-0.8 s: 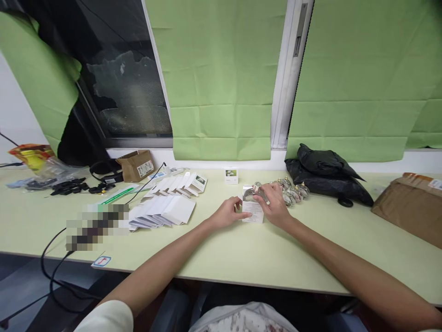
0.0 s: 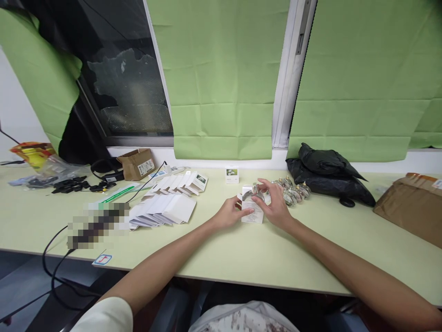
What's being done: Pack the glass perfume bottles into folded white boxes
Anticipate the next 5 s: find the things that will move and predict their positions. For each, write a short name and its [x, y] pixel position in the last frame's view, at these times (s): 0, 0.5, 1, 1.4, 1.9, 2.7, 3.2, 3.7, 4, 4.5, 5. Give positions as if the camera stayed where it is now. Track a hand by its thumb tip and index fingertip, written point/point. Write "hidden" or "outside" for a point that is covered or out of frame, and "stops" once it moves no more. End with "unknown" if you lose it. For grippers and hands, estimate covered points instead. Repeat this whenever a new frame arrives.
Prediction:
left hand: [254, 210]/[252, 202] [254, 210]/[252, 202] [254, 210]/[252, 202] [254, 210]/[252, 202] [254, 209]/[252, 202] [248, 206]/[237, 195] [247, 206]/[240, 191] [247, 207]/[237, 192] [247, 207]/[237, 197] [247, 206]/[246, 198] [247, 206]/[245, 199]
right hand: [255, 198]/[257, 182] [254, 198]/[251, 187] [257, 198]/[253, 192] [254, 202]/[252, 196] [254, 203]/[254, 202] [255, 203]/[253, 201] [257, 203]/[254, 201] [259, 205]/[256, 196] [259, 205]/[256, 197] [260, 203]/[257, 196] [270, 193]/[266, 192]

